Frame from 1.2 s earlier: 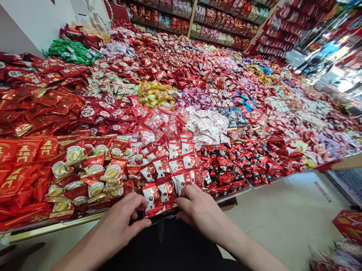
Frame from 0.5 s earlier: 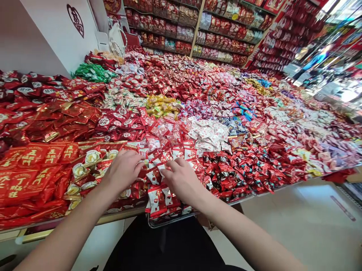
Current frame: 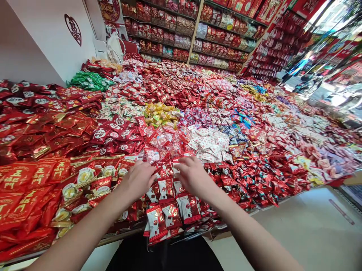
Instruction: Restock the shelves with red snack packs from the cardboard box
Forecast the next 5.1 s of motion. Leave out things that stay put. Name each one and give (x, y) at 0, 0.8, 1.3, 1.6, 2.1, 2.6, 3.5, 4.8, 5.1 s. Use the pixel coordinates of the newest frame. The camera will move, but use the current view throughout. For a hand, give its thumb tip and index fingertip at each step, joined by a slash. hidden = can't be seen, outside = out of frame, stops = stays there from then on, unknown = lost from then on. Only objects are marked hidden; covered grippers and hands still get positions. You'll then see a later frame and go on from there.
small red and white candy packet: hidden (165, 159) (170, 147) (172, 151) (178, 161) (177, 165) (177, 169) hidden hidden
left hand: (156, 174)/(156, 173) (158, 169)/(161, 170) (178, 151)/(174, 136) (182, 152)/(177, 138) (184, 160)/(180, 153) (181, 168)/(178, 160) (176, 181)/(173, 183) (194, 167)/(193, 161) (194, 167)/(193, 160)
right hand: (176, 174)/(173, 169) (170, 153)/(167, 150) (178, 145)/(179, 139) (177, 146)/(180, 147) (195, 160)/(196, 161) (193, 162)/(190, 161) (201, 173)/(200, 176) (205, 171)/(202, 175) (203, 172)/(198, 173)

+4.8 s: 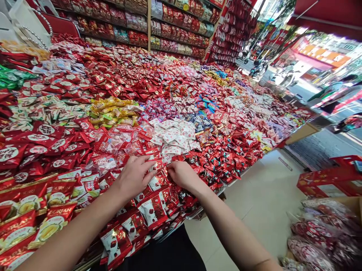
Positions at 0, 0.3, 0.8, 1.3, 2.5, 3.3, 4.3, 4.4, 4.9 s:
left hand: (156, 169)/(156, 162) (156, 170)/(156, 161) (142, 172)/(145, 165) (141, 188)/(145, 179) (104, 251)/(104, 228) (94, 243)/(94, 221) (64, 270)/(52, 246) (67, 270)/(51, 248) (73, 266)/(57, 246)
right hand: (171, 170)/(169, 174) (168, 171)/(164, 173) (176, 174)/(169, 176) (174, 184)/(168, 186) (107, 235)/(107, 214) (101, 196)/(109, 197) (81, 220)/(90, 216) (82, 217)/(88, 215) (84, 205)/(88, 204)

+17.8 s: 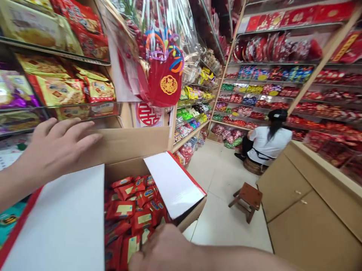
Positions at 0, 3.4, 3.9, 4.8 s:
cardboard box of red snack packs: (119, 207) hidden hidden (96, 205)

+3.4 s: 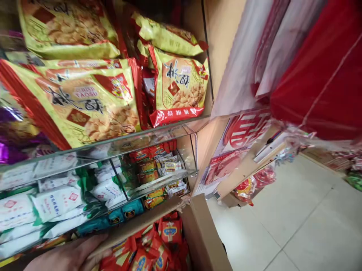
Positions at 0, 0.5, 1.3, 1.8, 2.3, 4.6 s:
cardboard box of red snack packs: hidden hidden (147, 243) (145, 241) (161, 233) (163, 235)

